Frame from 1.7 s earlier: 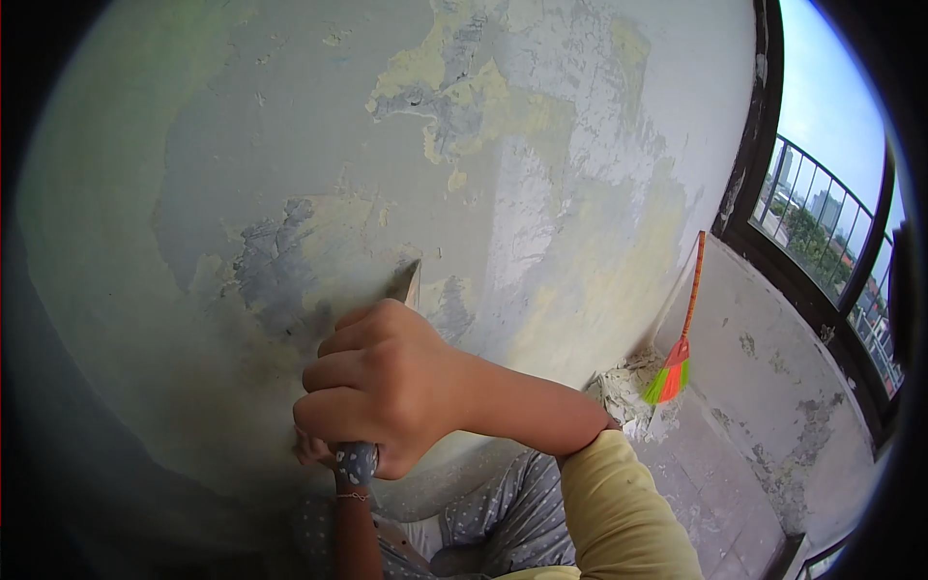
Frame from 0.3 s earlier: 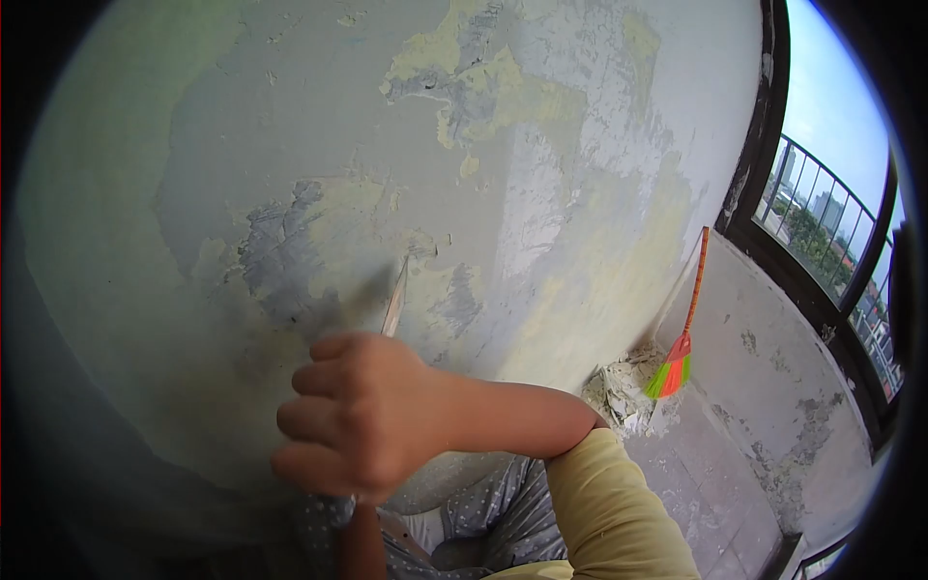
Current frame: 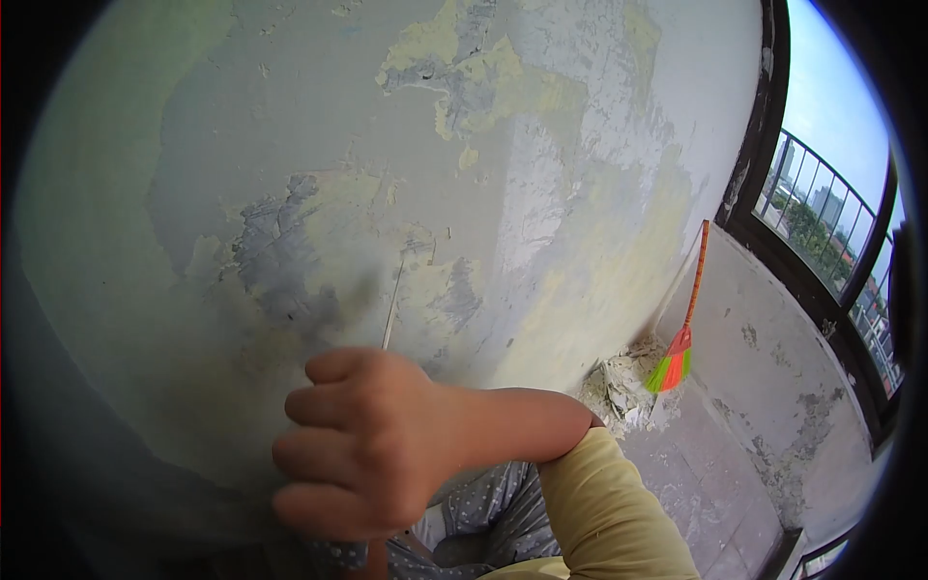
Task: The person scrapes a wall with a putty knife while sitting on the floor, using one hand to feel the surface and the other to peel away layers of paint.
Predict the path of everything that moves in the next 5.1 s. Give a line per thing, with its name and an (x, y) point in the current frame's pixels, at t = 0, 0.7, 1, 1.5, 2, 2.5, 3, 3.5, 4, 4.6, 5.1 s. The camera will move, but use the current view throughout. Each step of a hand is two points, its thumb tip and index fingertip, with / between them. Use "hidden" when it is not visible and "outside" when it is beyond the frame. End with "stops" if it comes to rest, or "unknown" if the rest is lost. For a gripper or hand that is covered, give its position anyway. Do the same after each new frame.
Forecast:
putty knife with dark handle: (383, 355) (396, 312) (401, 312) (397, 305) (390, 391) (415, 368) (410, 321) (549, 458) stops
right hand: (329, 498)/(335, 473) (334, 430)/(340, 410) (337, 409)/(353, 392) (340, 415)/(350, 391) (331, 430)/(347, 411) (348, 468)/(357, 447) (342, 410)/(366, 401) (554, 422)/(563, 432) (571, 419)/(562, 431) (563, 416)/(541, 416) (575, 415)/(550, 409)

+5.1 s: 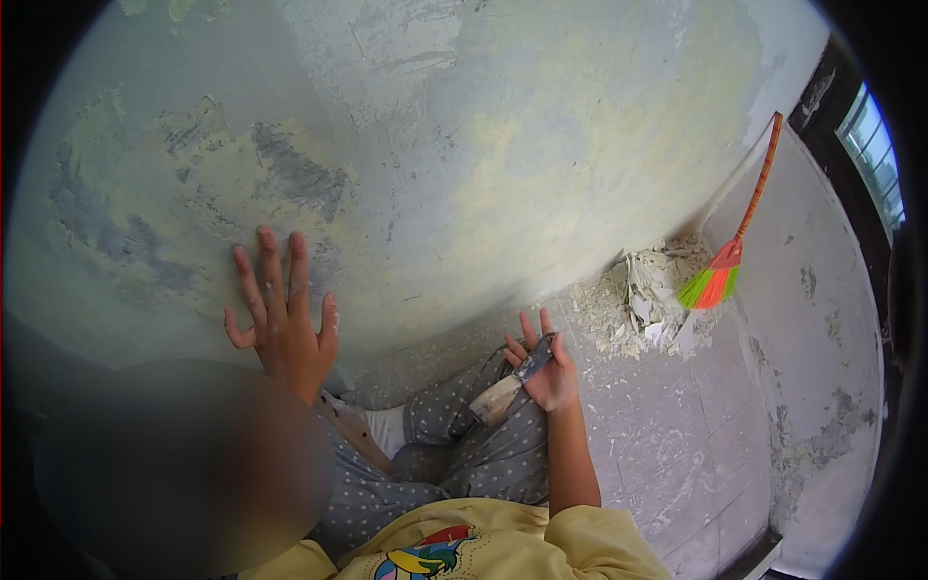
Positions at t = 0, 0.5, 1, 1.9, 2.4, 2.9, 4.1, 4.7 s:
putty knife with dark handle: (515, 380) (466, 390) (391, 386) (375, 403) (433, 416) (505, 377) (143, 293) (165, 287)
left hand: (324, 296)/(296, 239) (455, 415)/(457, 411) (389, 421)/(401, 417) (372, 434)/(384, 427) (427, 443)/(439, 442) (364, 399)/(377, 393) (260, 317)/(247, 313) (239, 317)/(242, 310)
right hand: (561, 332)/(535, 313) (524, 336)/(479, 302) (547, 340)/(497, 305) (498, 365)/(487, 368) (461, 381)/(425, 374) (574, 331)/(553, 347) (145, 383)/(138, 371) (170, 438)/(156, 390)

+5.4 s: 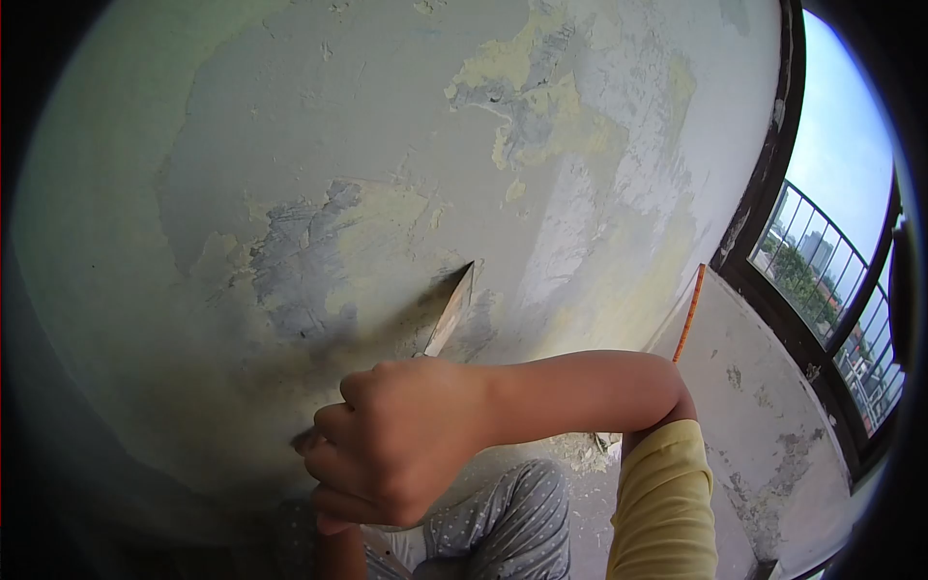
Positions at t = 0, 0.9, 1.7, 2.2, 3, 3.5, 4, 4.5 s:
putty knife with dark handle: (428, 360) (439, 366) (441, 361) (439, 415) (465, 349) (479, 312) (484, 315) hidden
left hand: (360, 434)/(355, 428) (349, 433)/(351, 425) (358, 417)/(354, 414) (357, 402)/(353, 399) (368, 400)/(363, 394) (358, 405)/(352, 399) (351, 414)/(344, 406) (350, 411)/(342, 403)
right hand: (358, 504)/(370, 479) (348, 506)/(379, 467) (337, 531)/(373, 487) (358, 545)/(379, 503) outside/(418, 538) (338, 477)/(371, 461) (338, 516)/(382, 487) (362, 568)/(386, 522)

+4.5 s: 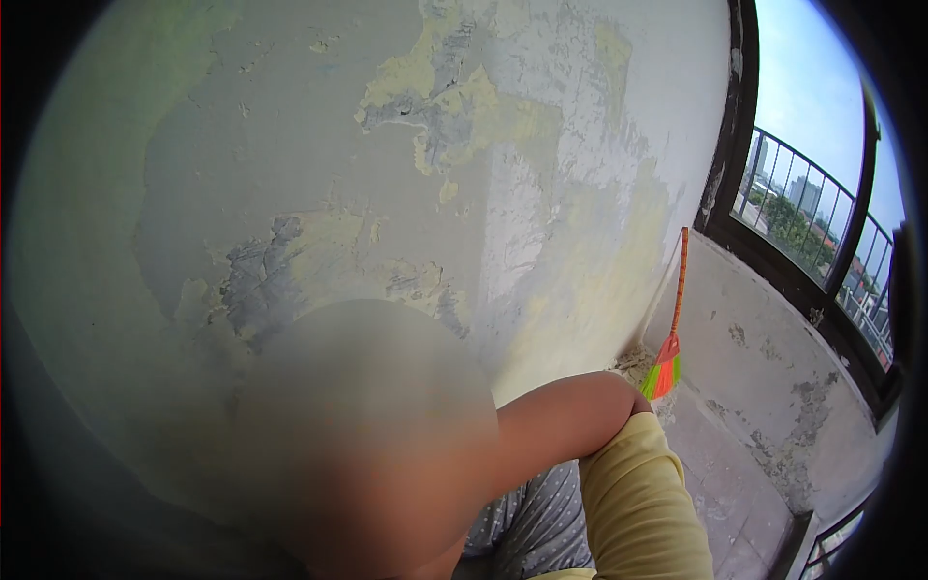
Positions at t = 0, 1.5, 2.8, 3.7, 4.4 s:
putty knife with dark handle: hidden (389, 404) (447, 326) stops
left hand: (347, 426)/(338, 420) (361, 435)/(349, 425) (355, 444)/(334, 431) (370, 439)/(344, 427) (356, 437)/(347, 429)
right hand: (345, 563)/(357, 518) (342, 522)/(356, 501) (334, 421)/(375, 403) (356, 467)/(389, 446) (339, 448)/(371, 429)

